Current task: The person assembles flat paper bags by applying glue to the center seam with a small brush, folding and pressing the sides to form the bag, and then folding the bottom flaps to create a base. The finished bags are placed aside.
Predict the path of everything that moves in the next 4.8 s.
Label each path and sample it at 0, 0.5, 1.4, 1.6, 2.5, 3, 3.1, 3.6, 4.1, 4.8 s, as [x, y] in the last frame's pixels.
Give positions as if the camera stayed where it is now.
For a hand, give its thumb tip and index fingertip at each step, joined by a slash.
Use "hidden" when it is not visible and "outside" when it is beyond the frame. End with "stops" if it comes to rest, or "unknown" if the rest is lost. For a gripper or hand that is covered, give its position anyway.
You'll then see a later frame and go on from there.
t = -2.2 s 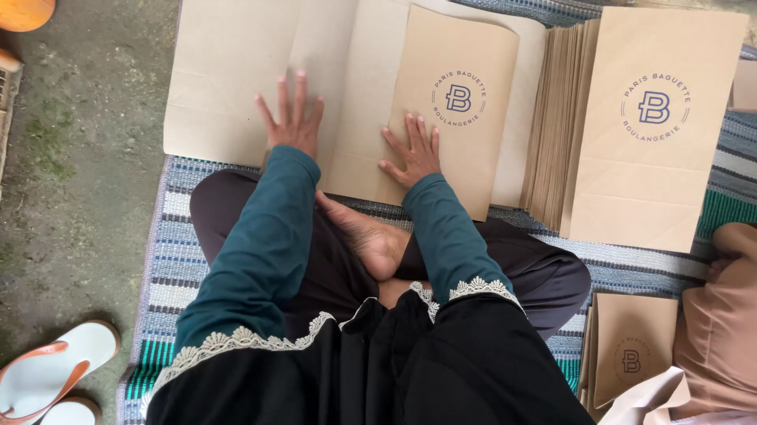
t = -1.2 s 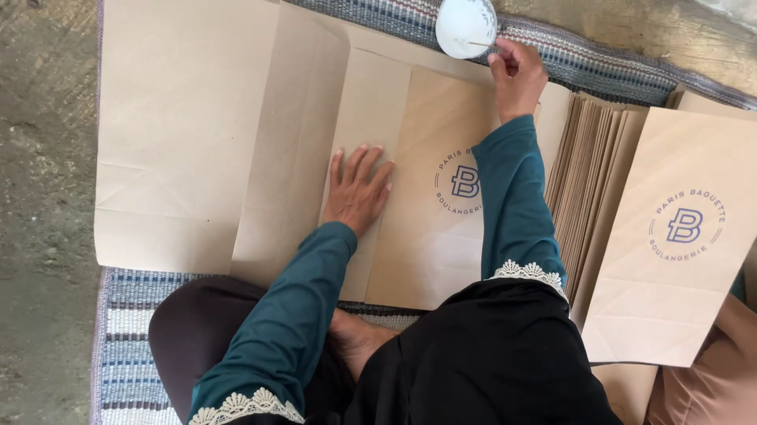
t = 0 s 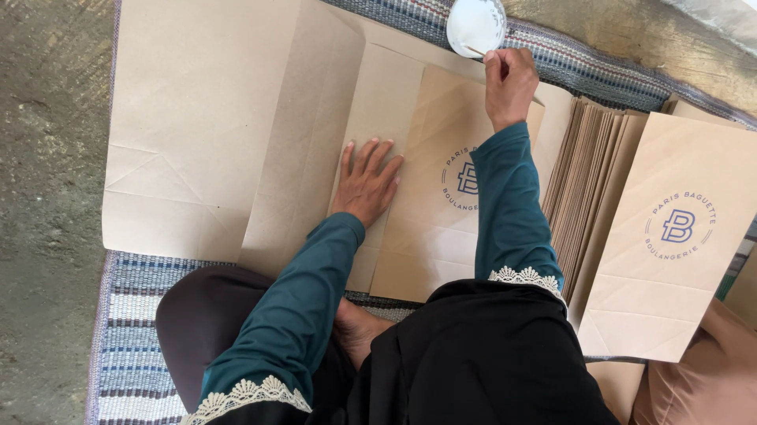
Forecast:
small glue brush: [477, 51] [476, 53] [450, 81] [434, 125] [438, 125] [439, 110] [433, 136] [451, 77] [441, 114] [433, 142]
right hand: [491, 49]/[493, 66] [487, 59]/[485, 60] [467, 88]/[464, 87] [454, 126]/[452, 126] [455, 132]/[453, 128] [458, 116]/[453, 115] [450, 142]/[447, 141] [469, 83]/[467, 81] [463, 117]/[459, 116] [453, 144]/[450, 144]

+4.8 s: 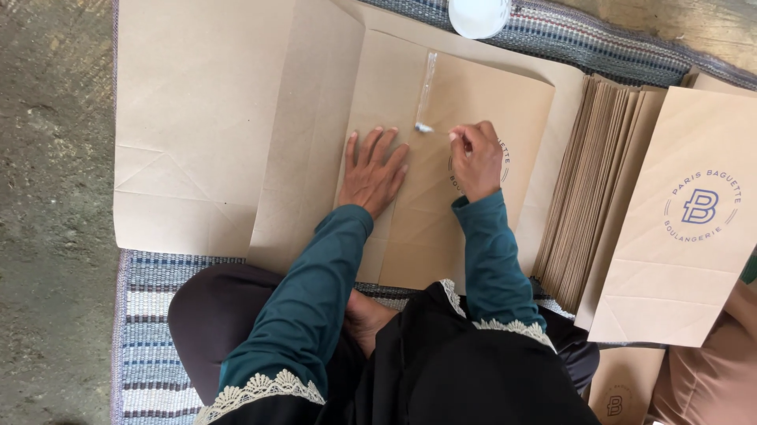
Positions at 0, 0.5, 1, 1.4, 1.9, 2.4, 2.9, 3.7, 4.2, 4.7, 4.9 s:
small glue brush: [436, 132] [444, 105] [443, 104] [431, 158] [439, 119] [429, 174] [423, 192] [423, 209] [433, 154] [433, 179] [432, 160]
right hand: [457, 134]/[454, 133] [465, 110]/[460, 111] [464, 107]/[460, 106] [445, 164]/[445, 161] [456, 127]/[453, 124] [446, 184]/[443, 181] [437, 203]/[435, 201] [439, 216]/[437, 219] [447, 167]/[445, 171] [443, 189]/[443, 197] [443, 171]/[440, 170]

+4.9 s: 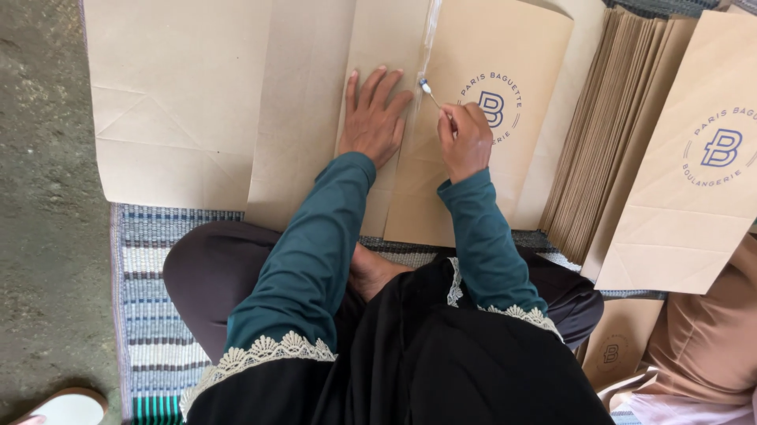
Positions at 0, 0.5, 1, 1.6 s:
small glue brush: [434, 99] [428, 149] [411, 193] [409, 188]
right hand: [446, 111]/[442, 111] [440, 161]/[439, 157] [419, 206]/[419, 204] [421, 201]/[418, 197]

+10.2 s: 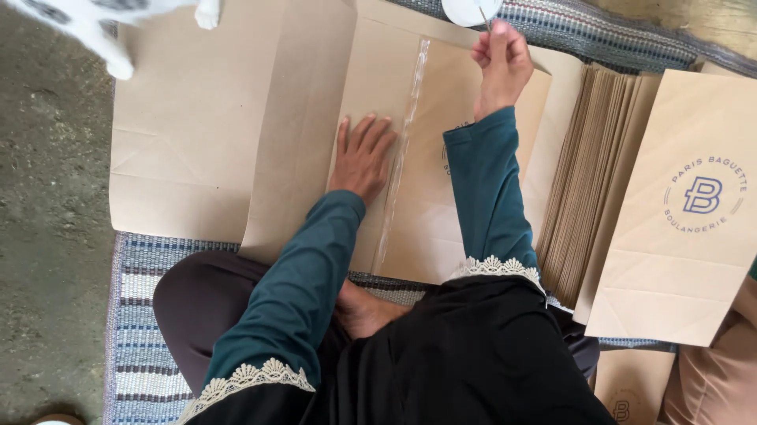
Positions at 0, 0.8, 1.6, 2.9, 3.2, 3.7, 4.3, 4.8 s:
left hand: [380, 156]/[394, 136] [231, 179]/[207, 152] [397, 133]/[397, 94] [404, 106]/[406, 73] [410, 107]/[415, 69] [410, 108]/[413, 71] [411, 107]/[412, 69] [411, 95]/[413, 65]
right hand: [501, 27]/[492, 24] [410, 232]/[414, 218] [433, 207]/[437, 190] [398, 157]/[412, 127] [396, 158]/[411, 127] [396, 159]/[414, 122] [398, 158]/[415, 123] [393, 164]/[417, 122]

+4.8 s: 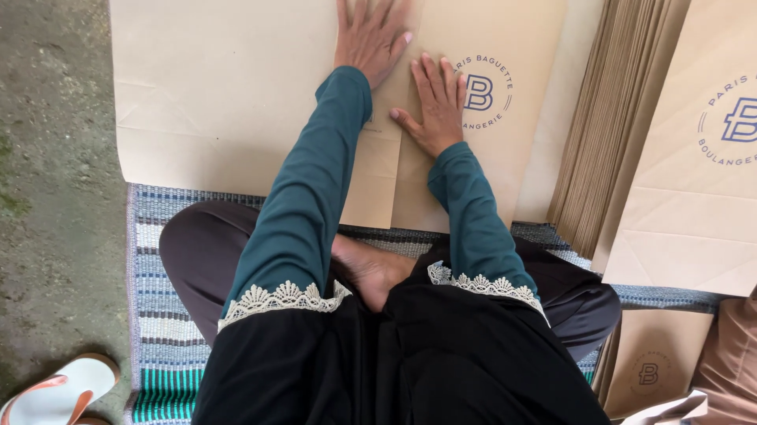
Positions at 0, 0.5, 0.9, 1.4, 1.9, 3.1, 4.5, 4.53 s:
left hand: [408, 32]/outside [418, 10]/outside [418, 11]/outside [423, 13]/outside [417, 13]/outside [416, 11]/outside unknown
right hand: [390, 109]/[414, 62] [393, 109]/[411, 64] [392, 109]/[411, 64] [391, 109]/[413, 63] [426, 27]/outside [425, 25]/outside [394, 145]/[405, 104] [394, 144]/[405, 103]

